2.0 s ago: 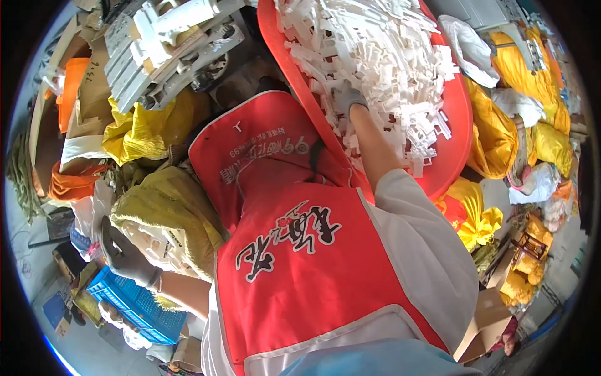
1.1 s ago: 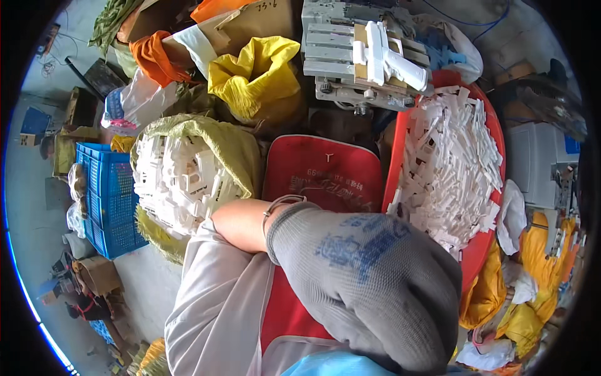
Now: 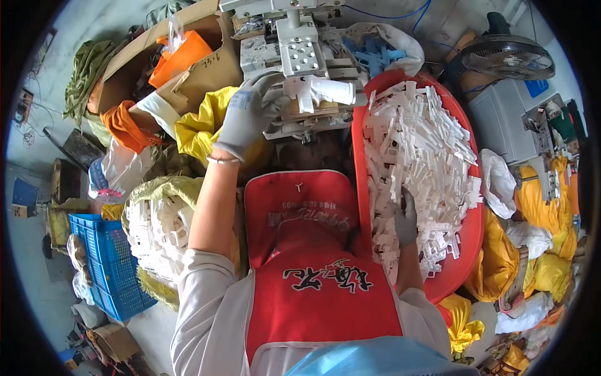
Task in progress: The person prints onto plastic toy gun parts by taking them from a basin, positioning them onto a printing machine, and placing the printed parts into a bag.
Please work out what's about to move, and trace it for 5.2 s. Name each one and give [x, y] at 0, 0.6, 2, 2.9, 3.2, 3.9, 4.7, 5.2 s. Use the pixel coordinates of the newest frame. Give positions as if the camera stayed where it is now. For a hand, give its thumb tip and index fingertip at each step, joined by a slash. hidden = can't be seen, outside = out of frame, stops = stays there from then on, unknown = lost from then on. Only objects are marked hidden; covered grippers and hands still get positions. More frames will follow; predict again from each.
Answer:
white plastic toy gun part: [316, 91] [246, 98] hidden hidden hidden hidden hidden hidden
white plastic toy gun part: [397, 186] [331, 82] [315, 90] [315, 90] [315, 90] [179, 174] hidden hidden
white plastic toy gun part: hidden hidden hidden [401, 180] [403, 174] [313, 86] stops
left hand: [285, 97]/[280, 76] [228, 121]/[220, 106] [137, 248]/[133, 242] [268, 103]/[264, 83] [291, 96]/[285, 77] [163, 204]/[156, 190] [172, 182]/[172, 171] [178, 187]/[179, 176]
right hand: [394, 204]/[403, 187] [355, 102]/[349, 78] [406, 230]/[410, 221] [403, 198]/[403, 187] [407, 187]/[406, 175] [339, 98]/[327, 79] [375, 245]/[380, 228] [416, 212]/[410, 202]

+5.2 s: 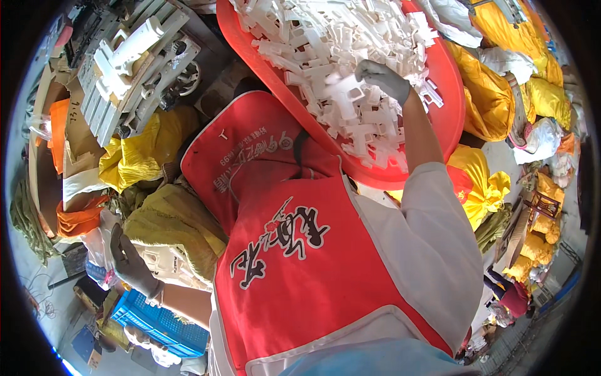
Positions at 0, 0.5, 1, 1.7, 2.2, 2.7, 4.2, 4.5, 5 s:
white plastic toy gun part: [124, 56] [124, 56] [124, 56] [85, 130] [115, 254] hidden hidden hidden hidden
white plastic toy gun part: [342, 92] [322, 79] [328, 54] [121, 40] [110, 75] [110, 75] [110, 75] [102, 72] [98, 239]
white plastic toy gun part: hidden hidden hidden hidden hidden hidden [335, 68] [294, 6] [120, 65]
left hand: [124, 238]/[118, 228] [123, 212]/[118, 200] [105, 119]/[93, 109] [94, 156]/[83, 149] [136, 271]/[126, 269] [135, 282]/[127, 276] [105, 122]/[93, 109] [106, 97]/[94, 85] [118, 259]/[108, 255]
right hand: [365, 79]/[351, 72] [326, 100]/[337, 76] [341, 77]/[344, 56] [187, 24]/[162, 6] [200, 15]/[178, 1] [353, 80]/[350, 70] [352, 87]/[351, 69] [326, 29]/[319, 10] [157, 36]/[136, 35]

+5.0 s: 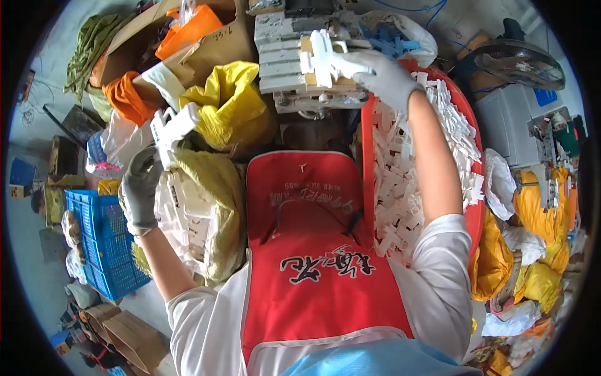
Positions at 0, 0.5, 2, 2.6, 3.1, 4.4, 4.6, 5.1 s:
white plastic toy gun part: [329, 60] hidden [337, 67] [336, 60] [231, 96] hidden hidden hidden
white plastic toy gun part: hidden hidden [411, 191] [422, 97] [334, 55] [334, 63] stops
left hand: [158, 162]/[153, 149] [127, 217]/[122, 207] [271, 84]/[272, 71] [312, 71]/[306, 52] [211, 126]/[202, 109] [131, 231]/[126, 225] [134, 193]/[131, 184] [261, 82]/[261, 68]
right hand: [359, 73]/[346, 55] [428, 158]/[430, 147] [421, 206]/[416, 199] [425, 125]/[427, 110] [359, 71]/[347, 50] [391, 181]/[396, 181] [388, 188]/[397, 186] [397, 195]/[402, 188]

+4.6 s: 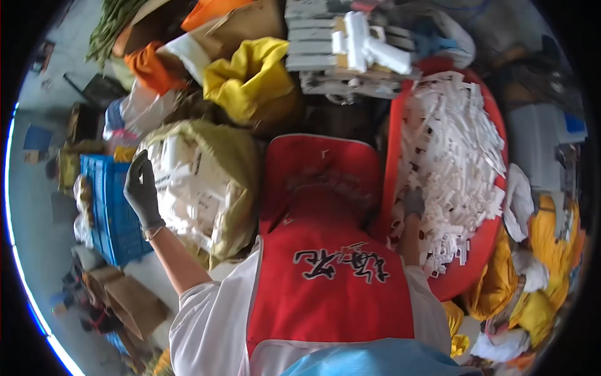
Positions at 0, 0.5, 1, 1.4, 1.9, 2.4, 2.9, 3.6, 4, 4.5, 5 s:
white plastic toy gun part: [368, 46] [368, 46] [375, 43] [252, 66] hidden hidden hidden hidden hidden hidden hidden
white plastic toy gun part: hidden [425, 186] [470, 135] [374, 42] [375, 48] [375, 48] [375, 48] [375, 48] [374, 46] [240, 73] hidden
white plastic toy gun part: hidden hidden hidden hidden hidden hidden [444, 162] [429, 159] [454, 134] [366, 45] [375, 50]
left hand: [148, 161]/[146, 152] [291, 59]/[292, 44] [342, 50]/[342, 34] [224, 93]/[218, 76] [127, 198]/[125, 187] [152, 142]/[158, 130] [278, 68]/[280, 48] [339, 57]/[335, 25] [340, 49]/[335, 27] [212, 102]/[204, 82] [139, 209]/[130, 195]
right hand: [410, 189]/[419, 188] [418, 198]/[424, 191] [461, 153]/[461, 137] [396, 71]/[391, 44] [428, 145]/[430, 134] [400, 157]/[405, 146] [444, 181]/[440, 171] [429, 179]/[429, 166] [448, 159]/[449, 143] [392, 68]/[383, 43] [443, 136]/[443, 121]

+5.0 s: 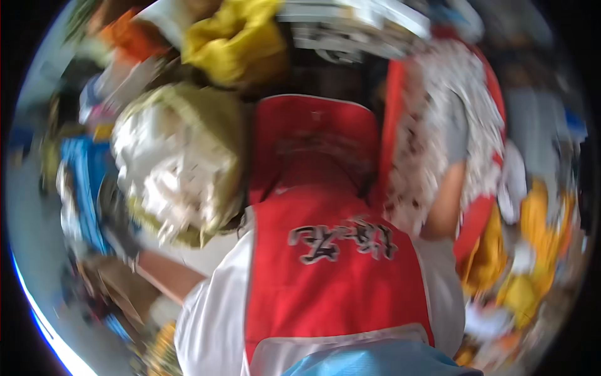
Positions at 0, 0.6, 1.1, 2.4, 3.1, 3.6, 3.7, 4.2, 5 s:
white plastic toy gun part: [385, 11] [385, 11] [385, 11] [323, 4] [146, 108] hidden hidden hidden hidden
white plastic toy gun part: hidden hidden [429, 137] [426, 23] [395, 8] stops
white plastic toy gun part: hidden hidden hidden hidden hidden hidden [419, 100] [388, 142] [446, 120]
left hand: [120, 194]/[108, 180] [143, 116]/[147, 100] [182, 88]/[185, 75] [274, 23]/[270, 1] [131, 147]/[126, 134] [102, 177]/[102, 162] [111, 159]/[112, 143] [359, 145]/[362, 128] [332, 19]/outside
right hand: [443, 105]/[443, 90] [393, 133]/[396, 118] [433, 146]/[437, 141] [443, 62]/[442, 43] [433, 29]/[432, 17] [403, 100]/[408, 91] [416, 99]/[417, 93] [412, 135]/[413, 113] [437, 149]/[437, 130]

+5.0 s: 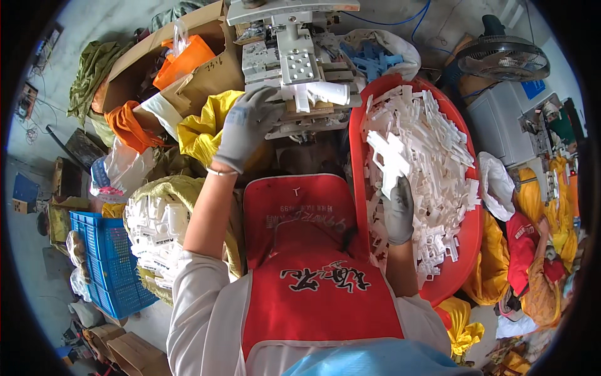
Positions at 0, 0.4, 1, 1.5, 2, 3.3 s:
white plastic toy gun part: [315, 93] [310, 85] [216, 143] hidden hidden hidden
white plastic toy gun part: [391, 160] [405, 121] [309, 88] stops
white plastic toy gun part: hidden hidden hidden hidden [384, 179] [402, 172]
left hand: [280, 110]/[274, 89] [287, 94]/[284, 79] [192, 168]/[187, 154] [122, 247]/[121, 237] [150, 214]/[150, 205] [290, 96]/[284, 78]
right hand: [395, 187]/[393, 171] [413, 149]/[405, 134] [341, 97]/[324, 81] [382, 205]/[376, 193] [394, 185]/[395, 179] [410, 187]/[405, 179]

